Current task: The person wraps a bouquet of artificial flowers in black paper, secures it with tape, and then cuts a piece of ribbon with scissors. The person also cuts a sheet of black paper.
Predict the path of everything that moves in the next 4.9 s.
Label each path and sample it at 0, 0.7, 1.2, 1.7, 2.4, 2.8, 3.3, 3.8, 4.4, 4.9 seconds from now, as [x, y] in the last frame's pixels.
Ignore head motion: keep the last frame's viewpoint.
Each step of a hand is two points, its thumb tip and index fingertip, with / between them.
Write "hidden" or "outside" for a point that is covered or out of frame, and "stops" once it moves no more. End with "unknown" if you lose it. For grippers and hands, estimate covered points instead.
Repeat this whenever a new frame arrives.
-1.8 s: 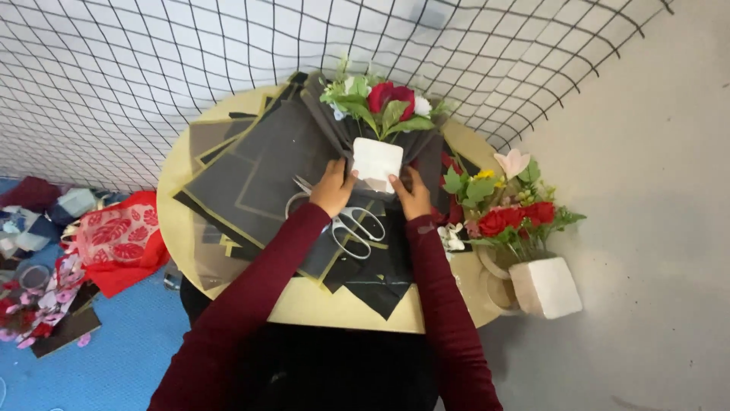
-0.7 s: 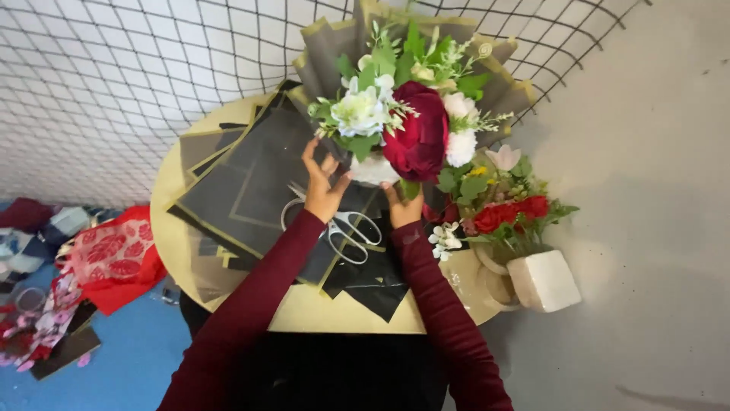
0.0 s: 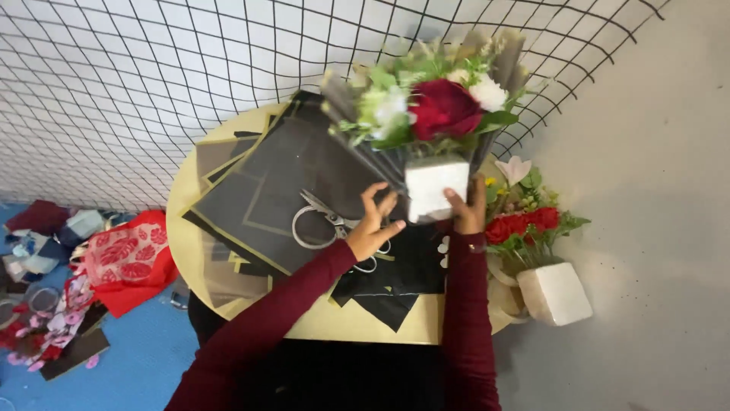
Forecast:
red and white flower bouquet in dark wrap on a foam base: [431, 131] [450, 150] [461, 156] stops
white-handled scissors: [341, 226] [341, 226] [354, 229] [390, 297] stops
roll of tape: [315, 227] [315, 227] [315, 227] [315, 227] [326, 217] [354, 206] [400, 242] [409, 252] stops
translucent black paper sheet with gold border: [291, 194] [291, 194] [291, 194] [291, 194] [291, 194] [281, 188] [267, 227] [312, 162] [308, 173] [312, 172]
left hand: [400, 225]/[383, 187] [379, 216]/[365, 191] [377, 226]/[372, 222] [422, 306]/[419, 309] [423, 281]/[420, 277] [352, 247]/[369, 225] [293, 245]/[293, 249] [374, 160]/[382, 132] [355, 182]/[340, 166] [358, 181]/[346, 163]
right hand: [442, 186]/[465, 168] [469, 178]/[480, 185] [473, 186]/[491, 193] [376, 211]/[366, 202] [368, 229]/[347, 219] [374, 213]/[377, 205] [404, 221]/[409, 215] [378, 195]/[380, 200] [374, 217]/[389, 190] [376, 212]/[384, 194]

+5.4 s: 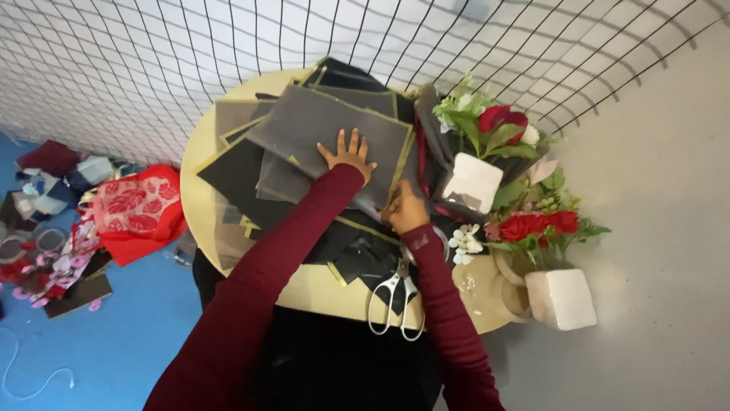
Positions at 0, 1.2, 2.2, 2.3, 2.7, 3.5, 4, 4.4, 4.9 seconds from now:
translucent black paper sheet with gold border: [333, 146] [337, 140] [361, 74] [366, 77] [360, 140] [363, 161] [375, 149] stops
left hand: [373, 161]/[364, 140] [380, 153]/[367, 137] [327, 75]/[325, 66] [327, 72]/[326, 72] [323, 127]/[319, 123] [326, 140]/[322, 125] [324, 148]/[329, 145] stops
right hand: [385, 214]/[395, 191] [358, 194]/[357, 180] [358, 195]/[388, 155] [357, 183]/[386, 146] [411, 160]/[412, 156] [411, 179]/[412, 173] [420, 175]/[425, 172] stops

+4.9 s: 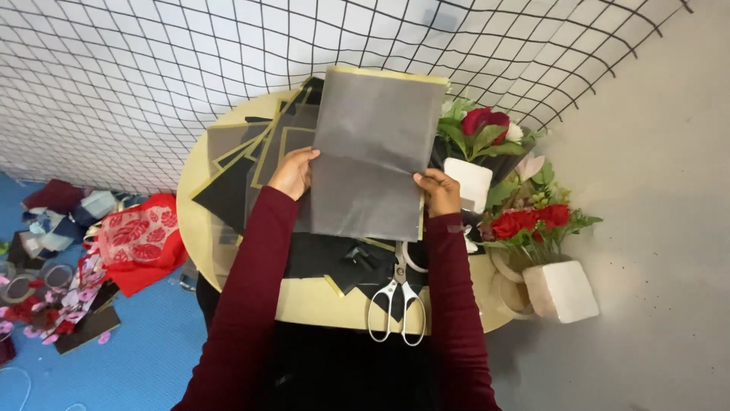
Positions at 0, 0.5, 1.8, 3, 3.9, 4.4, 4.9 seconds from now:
translucent black paper sheet with gold border: [374, 153] [358, 160] [356, 185] [374, 124] [356, 89] [380, 103] [359, 116]
left hand: [314, 156]/[319, 151] [311, 152]/[307, 149] [317, 161]/[318, 158] [298, 190]/[301, 188] [318, 148]/[311, 140] [361, 162]/[336, 131] [272, 134]/[283, 126]
right hand: [417, 177]/[422, 173] [400, 179]/[411, 170] [347, 100]/[354, 97] [411, 34]/[413, 34] [405, 158]/[403, 156] [395, 170]/[401, 169] [435, 165]/[438, 170]

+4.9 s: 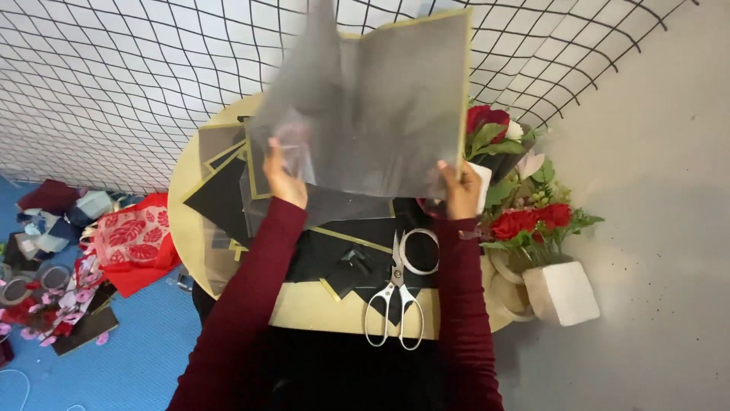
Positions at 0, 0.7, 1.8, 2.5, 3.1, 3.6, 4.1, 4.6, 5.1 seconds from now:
white-handled scissors: [396, 290] [396, 290] [396, 294] [406, 285] [393, 249] stops
translucent black paper sheet with gold border: [359, 114] [408, 119] [397, 136] [398, 140] [400, 146] stops
left hand: [269, 134]/[281, 125] [343, 159]/[336, 168] [371, 189]/[371, 188] [376, 194]/[379, 195] [386, 206]/[382, 199] stops
right hand: [439, 165]/[442, 170] [495, 163]/[507, 158] [389, 321]/[408, 302] [417, 290]/[389, 282] [399, 242]/[382, 246] [401, 241]/[379, 249] [404, 242]/[382, 253] [414, 243]/[382, 251] [407, 244]/[380, 255]

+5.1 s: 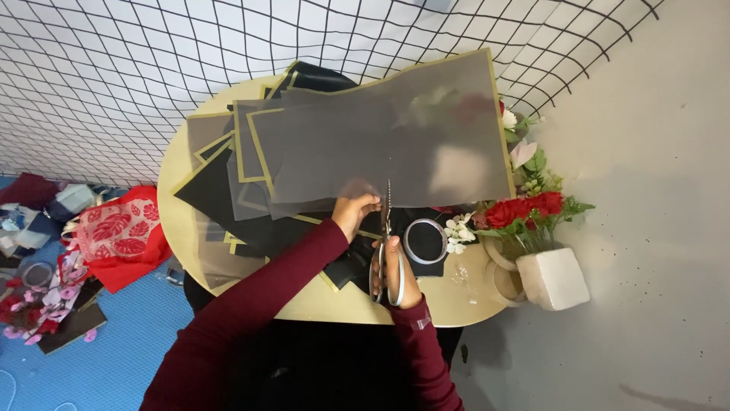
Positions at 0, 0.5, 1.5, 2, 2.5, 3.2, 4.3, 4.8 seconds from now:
white-handled scissors: [388, 244] [388, 245] [390, 245] [392, 240] [396, 230] [396, 214] [398, 182] [393, 169]
left hand: [379, 199]/[373, 191] [384, 202]/[382, 201] [387, 205]/[379, 201] [388, 207]/[380, 203] [387, 206]/[385, 205] [389, 208]/[387, 208] [392, 210]/[390, 211] [390, 214]/[388, 218]
right hand: [400, 234]/[373, 247] [392, 235]/[374, 251] [387, 238]/[377, 254] [388, 232]/[381, 249] [392, 221]/[386, 240] [391, 201]/[391, 226] [387, 170]/[394, 192] [378, 159]/[390, 180]

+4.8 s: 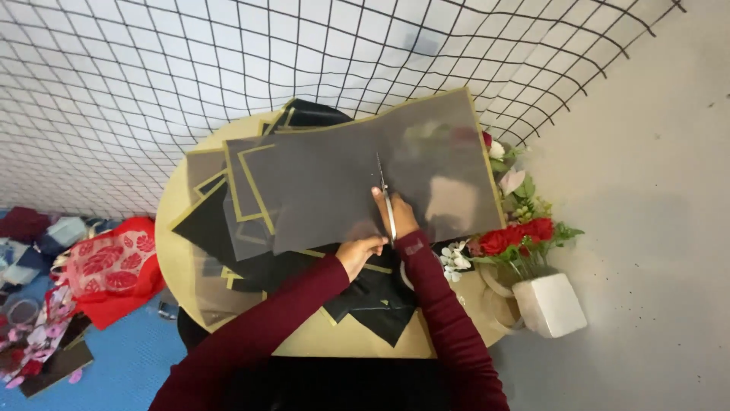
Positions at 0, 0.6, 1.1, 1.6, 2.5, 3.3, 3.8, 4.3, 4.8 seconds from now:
white-handled scissors: [387, 198] [386, 187] [385, 171] [379, 166] [438, 144] [399, 177] [403, 205] [391, 214] [384, 222]
translucent black paper sheet with gold border: [380, 179] [380, 183] [368, 185] [335, 195] [397, 195] [335, 191] [323, 183] stops
smaller translucent black paper piece with gold border: hidden hidden hidden [441, 165] [400, 132] [369, 169] [352, 168] stops
left hand: [386, 242]/[383, 245] [387, 243]/[381, 247] [388, 248]/[377, 251] [393, 251]/[382, 258] [401, 294]/[404, 281] [407, 291]/[409, 290] [369, 236]/[359, 211] [374, 216]/[353, 201] [351, 202]/[353, 191]
right hand: [373, 189]/[384, 208] [371, 174]/[384, 190] [371, 158]/[383, 175] [359, 155]/[378, 165] [433, 166]/[447, 144] [381, 185]/[398, 171] [383, 200]/[393, 195] [390, 213]/[416, 201] [390, 200]/[400, 206]

